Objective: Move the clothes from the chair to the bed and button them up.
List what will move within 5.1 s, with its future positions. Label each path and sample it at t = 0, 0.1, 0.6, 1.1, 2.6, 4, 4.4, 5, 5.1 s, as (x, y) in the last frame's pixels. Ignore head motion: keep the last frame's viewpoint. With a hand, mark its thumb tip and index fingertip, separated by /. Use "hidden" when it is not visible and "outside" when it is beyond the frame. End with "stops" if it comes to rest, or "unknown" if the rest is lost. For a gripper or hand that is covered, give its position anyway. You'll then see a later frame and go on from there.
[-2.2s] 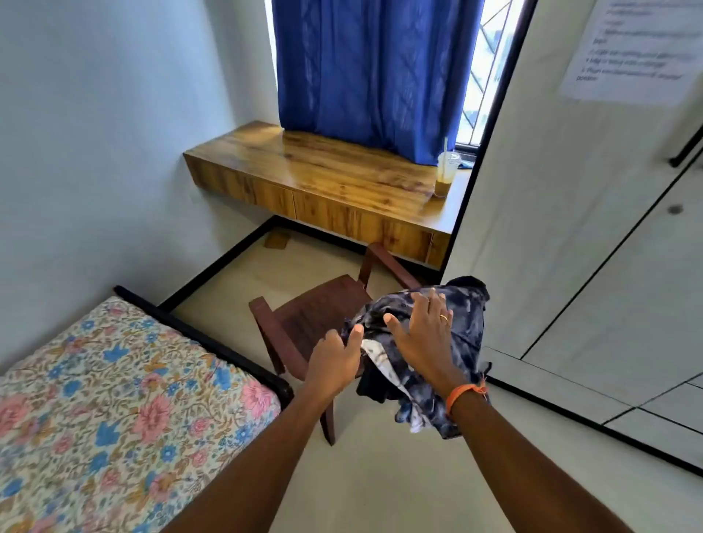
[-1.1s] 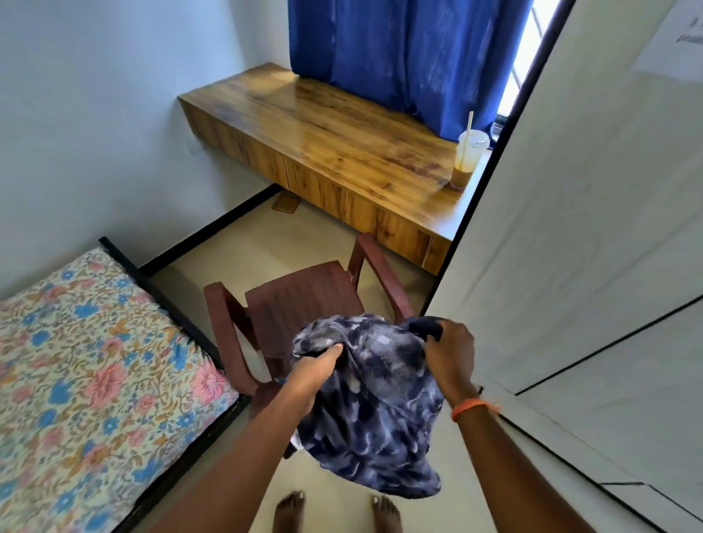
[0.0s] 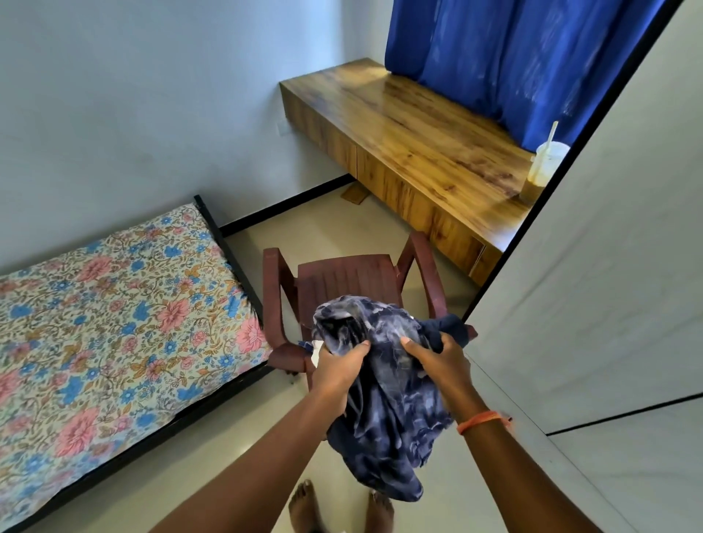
pile of mixed clothes: (382, 390) (381, 395) (328, 397) (10, 449) outside outside stops
dark grey patterned shirt: (387, 393) (384, 398) (336, 396) (39, 444) outside outside outside outside outside
left hand: (373, 335)/(350, 340) (372, 338)/(351, 342) (315, 325)/(306, 336) outside outside outside outside outside outside
right hand: (401, 338)/(420, 336) (397, 339)/(416, 342) (350, 321)/(369, 324) (7, 325)/(55, 314) outside outside outside outside outside

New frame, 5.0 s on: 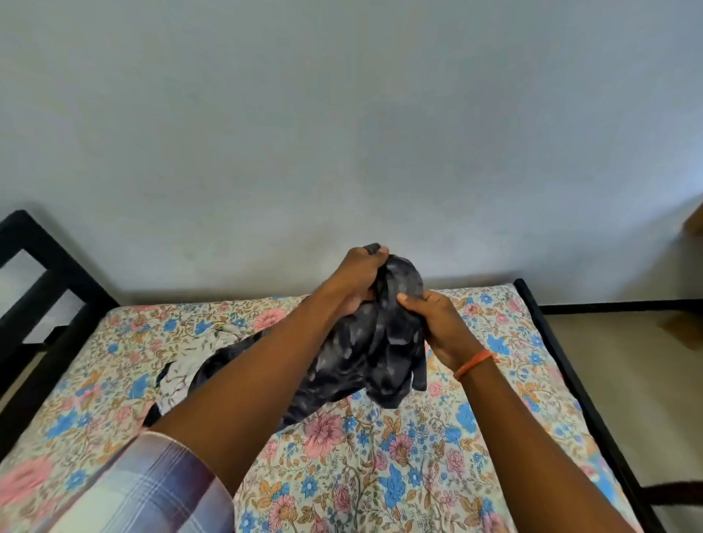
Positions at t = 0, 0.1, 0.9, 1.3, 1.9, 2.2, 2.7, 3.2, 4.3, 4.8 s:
dark grey patterned shirt: (362, 346) (376, 344) (373, 358) (360, 362) (345, 379) (334, 380) (336, 369) (349, 372) (363, 382) (324, 396)
left hand: (386, 251)/(392, 264) (393, 249)/(402, 260) (377, 264)/(374, 275) (361, 257)/(353, 285) (371, 268)/(370, 273) (364, 242)/(365, 254) (332, 270)/(329, 216) (330, 245)/(341, 235) (261, 358)/(273, 378) (286, 396)/(275, 381)
right hand: (399, 297)/(390, 299) (413, 291)/(403, 290) (438, 334)/(428, 324) (386, 296)/(389, 276) (404, 324)/(398, 316) (369, 332)/(363, 297) (383, 250)/(384, 258) (377, 303)/(397, 308) (416, 275)/(414, 286) (285, 315)/(276, 307)

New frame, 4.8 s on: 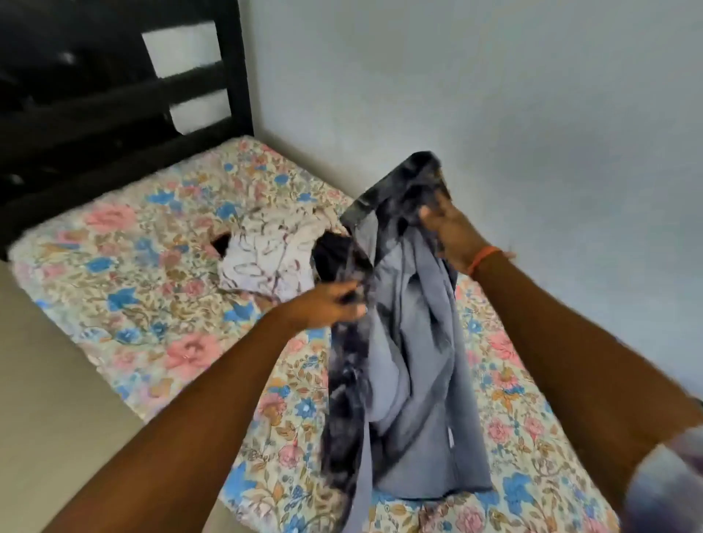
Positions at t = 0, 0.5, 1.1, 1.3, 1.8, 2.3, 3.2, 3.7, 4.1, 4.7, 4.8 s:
dark grey patterned shirt: (401, 341) (386, 375) (410, 394) (406, 390) (397, 399) (396, 405) (413, 416) (426, 426) (415, 419) (417, 427) (414, 427)
left hand: (361, 305)/(357, 282) (366, 418)/(349, 415) (365, 437)/(352, 438) (373, 433)/(355, 437) (379, 443)/(372, 453) (400, 451)/(390, 450) (425, 466)/(422, 465) (428, 470)/(430, 475) stops
right hand: (420, 217)/(416, 200) (416, 387)/(428, 369) (476, 356)/(476, 354) (452, 361)/(458, 357) (406, 382)/(407, 390) (427, 392)/(432, 391) (461, 439)/(453, 430) (492, 395)/(489, 393) (442, 461)/(443, 462) (442, 453)/(445, 449) (439, 471)/(439, 461)

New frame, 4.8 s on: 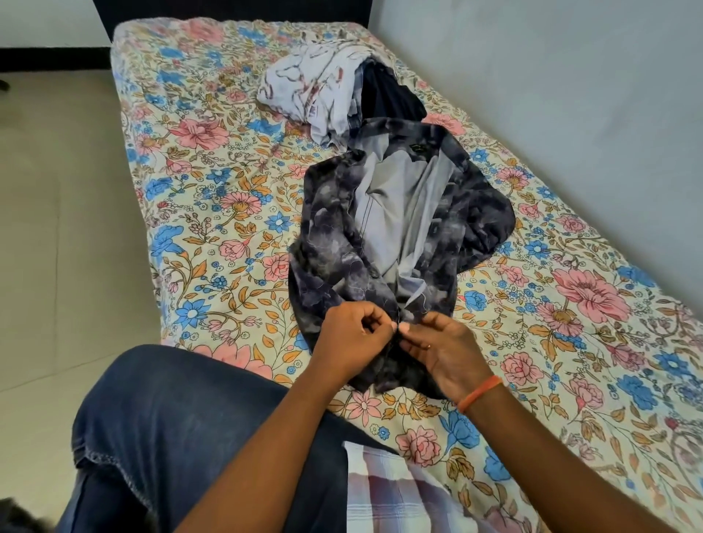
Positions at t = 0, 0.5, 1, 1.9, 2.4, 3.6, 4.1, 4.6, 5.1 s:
right hand: (400, 329)/(405, 318) (399, 331)/(404, 332) (397, 333)/(396, 337) (393, 333)/(395, 336) (404, 334)/(399, 330) (400, 335)/(398, 323) (393, 334)/(395, 331) (389, 337)/(392, 330) (388, 340)/(389, 331)

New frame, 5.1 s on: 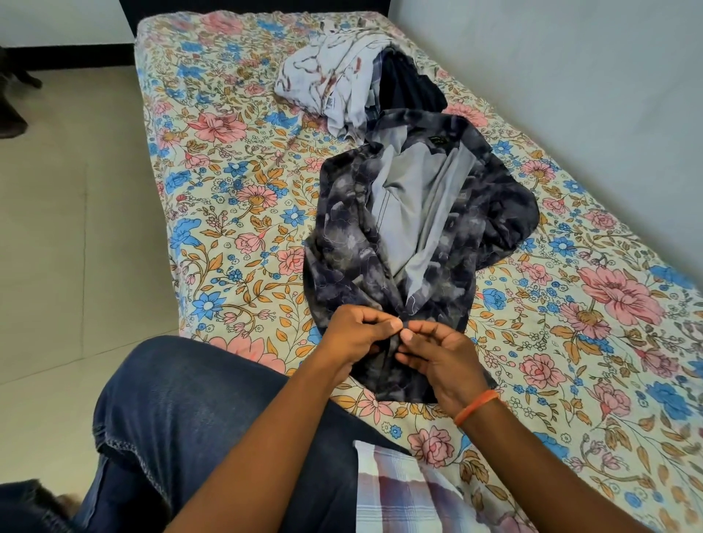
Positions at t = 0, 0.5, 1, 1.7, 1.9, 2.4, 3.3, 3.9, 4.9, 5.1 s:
left hand: (401, 323)/(400, 323) (394, 321)/(392, 323) (392, 324)/(395, 326) (376, 272)/(379, 271) (373, 279)/(375, 290) (375, 280)/(383, 290) (393, 284)/(401, 286) (394, 289)/(398, 285) (383, 296)/(390, 307) (383, 298)/(392, 314)
right hand: (402, 337)/(404, 328) (400, 332)/(398, 329) (404, 328)/(401, 330) (417, 286)/(424, 287) (414, 291)/(419, 289) (432, 277)/(433, 278) (406, 292)/(408, 291) (405, 305)/(396, 296) (396, 305)/(406, 294) (394, 305)/(403, 293)

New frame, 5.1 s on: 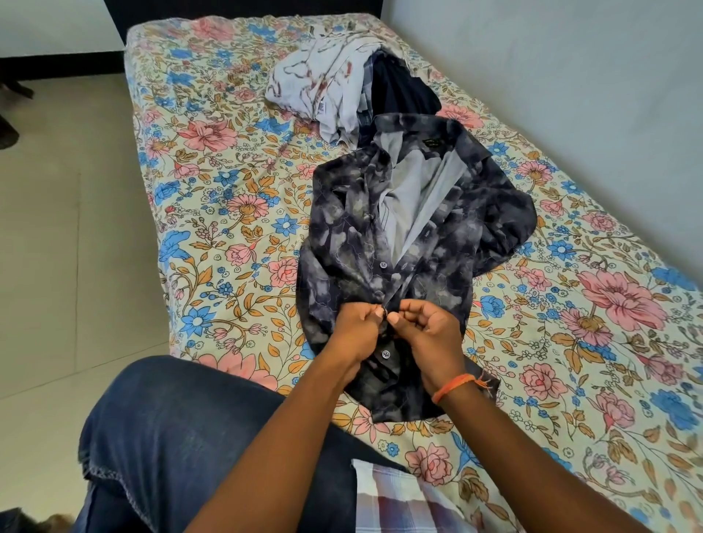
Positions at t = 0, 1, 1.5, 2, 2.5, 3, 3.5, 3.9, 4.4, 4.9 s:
left hand: (377, 309)/(387, 325) (393, 300)/(391, 278) (386, 262)/(388, 268) (399, 292)/(399, 299) (398, 299)/(400, 307) (400, 301)/(403, 309) (394, 299)/(400, 305) (403, 301)/(405, 300) stops
right hand: (389, 317)/(397, 305) (412, 270)/(412, 277) (418, 264)/(421, 262) (412, 287)/(408, 290) (414, 304)/(413, 307) (413, 306)/(410, 305) (411, 310)/(410, 302) (405, 311)/(405, 308) stops

